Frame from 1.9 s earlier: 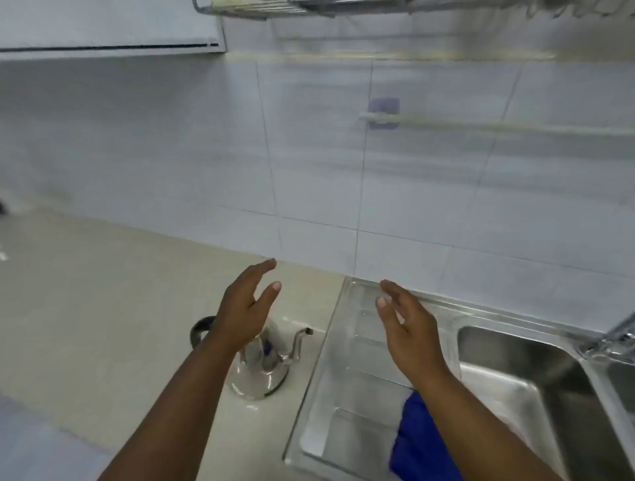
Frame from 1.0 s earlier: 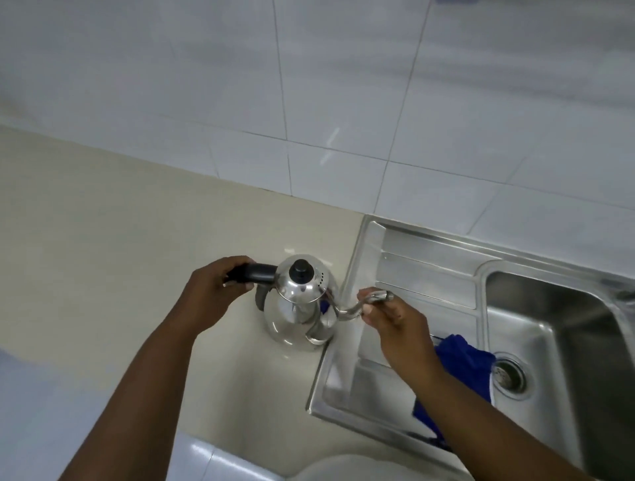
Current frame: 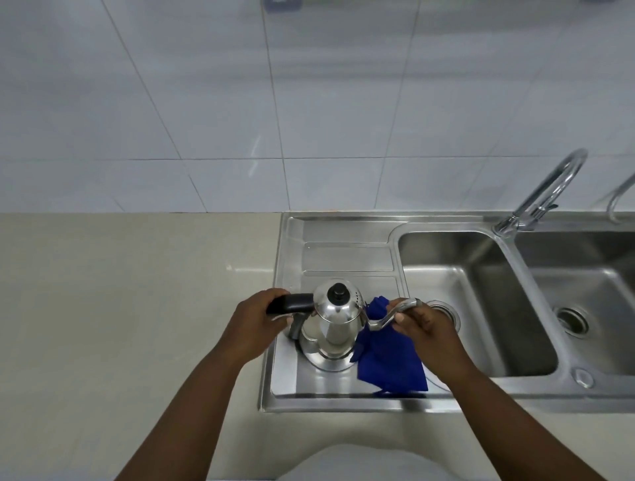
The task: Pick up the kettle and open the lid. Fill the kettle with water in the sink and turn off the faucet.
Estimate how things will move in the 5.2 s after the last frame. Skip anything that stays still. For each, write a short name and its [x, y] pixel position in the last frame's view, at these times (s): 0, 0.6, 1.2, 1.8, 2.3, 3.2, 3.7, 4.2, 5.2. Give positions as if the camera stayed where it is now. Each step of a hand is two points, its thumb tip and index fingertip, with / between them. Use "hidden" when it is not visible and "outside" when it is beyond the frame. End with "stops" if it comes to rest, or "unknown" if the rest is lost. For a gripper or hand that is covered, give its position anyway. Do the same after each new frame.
steel gooseneck kettle: [331, 332] [346, 333] [335, 328] [334, 329] [331, 329] [496, 298] [532, 289] [524, 259] [507, 254]
steel kettle lid with black knob: [338, 298] [345, 295] [261, 288] [223, 340] [218, 342] stops
chrome faucet lever: [543, 210] [543, 210] [543, 210] [543, 210] [543, 210] [543, 210] [543, 210] [556, 211] [599, 201]
left hand: [289, 321]/[293, 297] [348, 291]/[344, 271] [259, 283]/[255, 260] [223, 344]/[220, 325] [283, 328]/[284, 296] [431, 292]/[434, 266] [482, 281]/[486, 267] [481, 255]/[475, 246] [472, 244]/[468, 236]
right hand: [397, 318]/[389, 307] [396, 318]/[388, 310] [399, 318]/[389, 310] [400, 316]/[390, 312] [396, 316]/[387, 309] [546, 287]/[542, 278] [570, 287]/[571, 278] [553, 220]/[554, 203] [546, 252]/[538, 247]

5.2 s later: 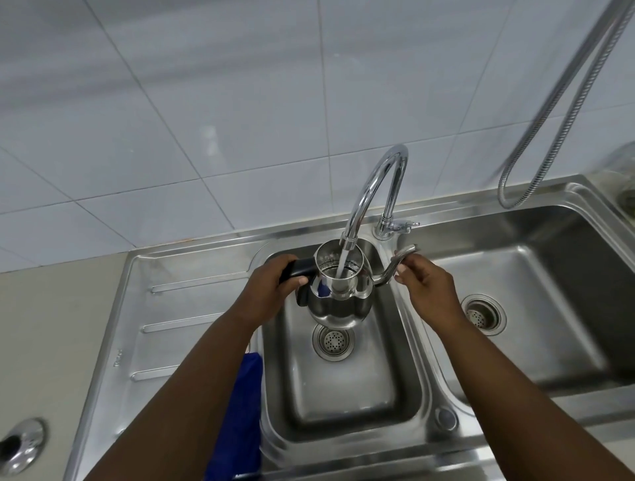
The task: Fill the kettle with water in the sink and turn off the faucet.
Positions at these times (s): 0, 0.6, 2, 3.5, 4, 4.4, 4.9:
steel gooseneck kettle: [339, 288] [338, 287] [336, 287] [331, 292] [287, 346] [165, 411] [81, 440]
left hand: [304, 278]/[302, 267] [302, 276]/[300, 265] [299, 276]/[298, 265] [293, 285]/[292, 275] [239, 336]/[241, 321] [108, 403]/[111, 383] [28, 430]/[33, 407]
right hand: [400, 269]/[392, 263] [399, 263]/[388, 259] [397, 263]/[387, 261] [393, 277]/[384, 254] [361, 323]/[353, 314] [255, 372]/[232, 372] [169, 402]/[146, 401]

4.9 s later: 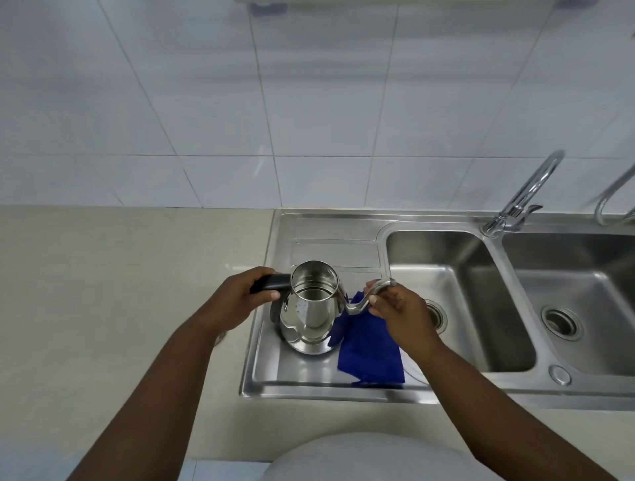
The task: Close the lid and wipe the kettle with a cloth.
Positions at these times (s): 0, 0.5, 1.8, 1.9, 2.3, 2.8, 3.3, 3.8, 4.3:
steel kettle lid with black knob: [220, 337] [220, 337] [299, 274] [314, 281] stops
blue cloth: [371, 347] [371, 347] [371, 347] [371, 347] [371, 347] [371, 347] [371, 347] [362, 339] [347, 324]
left hand: [276, 295]/[279, 281] [276, 302]/[279, 281] [301, 274]/[299, 258] [322, 280]/[315, 269] [321, 280]/[313, 273] [323, 281]/[316, 273] [324, 286]/[329, 273] [321, 280]/[325, 269] [315, 274]/[324, 268]
right hand: [371, 300]/[366, 291] [368, 304]/[361, 293] [367, 304]/[358, 294] [367, 304]/[359, 295] [368, 304]/[362, 296] [367, 303]/[362, 299] [357, 274]/[349, 269] [350, 318]/[373, 298] [349, 309]/[345, 296]

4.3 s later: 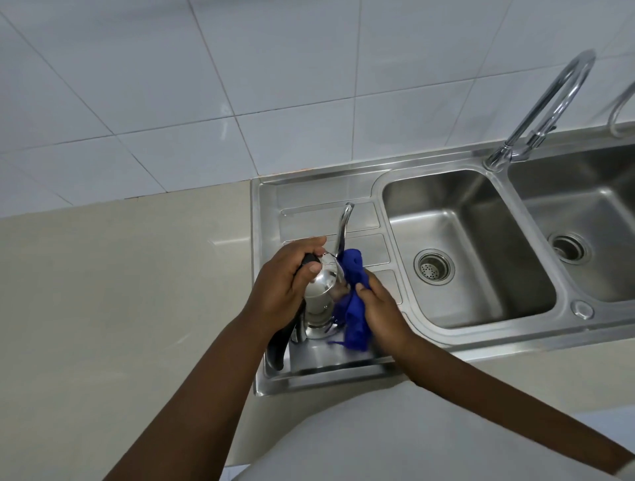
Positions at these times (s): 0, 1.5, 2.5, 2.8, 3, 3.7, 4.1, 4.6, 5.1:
steel kettle lid with black knob: [317, 271] hidden [315, 253] [320, 257] hidden hidden hidden [311, 251] [307, 255]
blue cloth: [355, 298] [332, 241] [343, 259] [339, 245] [338, 244] [326, 248] [335, 252] [339, 267] [333, 264]
left hand: [315, 260]/[323, 250] [310, 244]/[330, 234] [319, 252]/[306, 212] [326, 248]/[319, 206] [325, 244]/[319, 205] [317, 243]/[307, 216] [317, 239]/[311, 213] [327, 240]/[307, 207] [334, 246]/[283, 212]
right hand: [357, 285]/[349, 270] [323, 275]/[338, 237] [344, 281]/[348, 246] [350, 256]/[346, 236] [333, 272]/[342, 236] [345, 241]/[334, 225] [327, 268]/[338, 236] [320, 196]/[297, 232] [351, 255]/[324, 233]

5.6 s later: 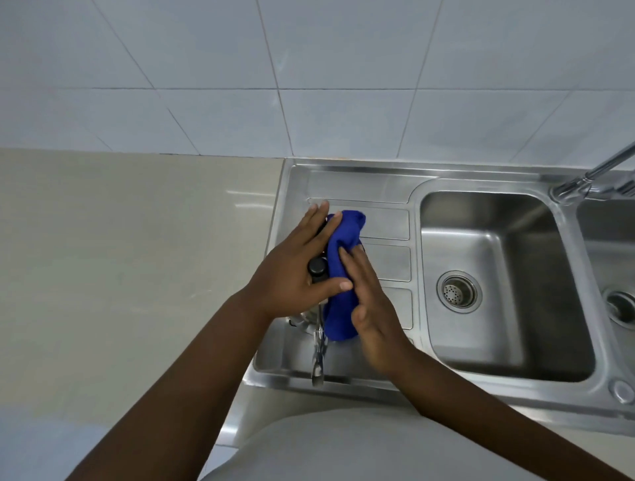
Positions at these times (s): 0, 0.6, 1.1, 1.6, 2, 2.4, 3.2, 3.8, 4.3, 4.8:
steel gooseneck kettle: [316, 309] [322, 303] [321, 310] [315, 317] [294, 330] [311, 320] [317, 311] [321, 308] [316, 299] [309, 293]
steel kettle lid with black knob: [317, 268] [321, 272] [324, 274] [321, 267] [318, 270] [321, 271] [324, 264] [324, 264] [325, 265] [316, 255]
blue cloth: [343, 273] [349, 267] [351, 279] [349, 294] [336, 302] [344, 287] [359, 317] [399, 315] [396, 339] [396, 339]
left hand: [351, 276]/[336, 210] [351, 278]/[338, 217] [346, 269]/[335, 213] [345, 276]/[330, 221] [336, 273]/[333, 218] [342, 275]/[348, 227] [340, 259]/[339, 217] [340, 260]/[339, 218] [284, 270]/[284, 228] [248, 280]/[254, 258]
right hand: [348, 294]/[343, 249] [356, 259]/[341, 243] [369, 270]/[350, 250] [340, 227]/[310, 252] [346, 288]/[347, 260] [361, 256]/[335, 242] [365, 386]/[345, 347] [353, 346]/[377, 311] [393, 290]/[390, 274] [388, 281]/[383, 264]

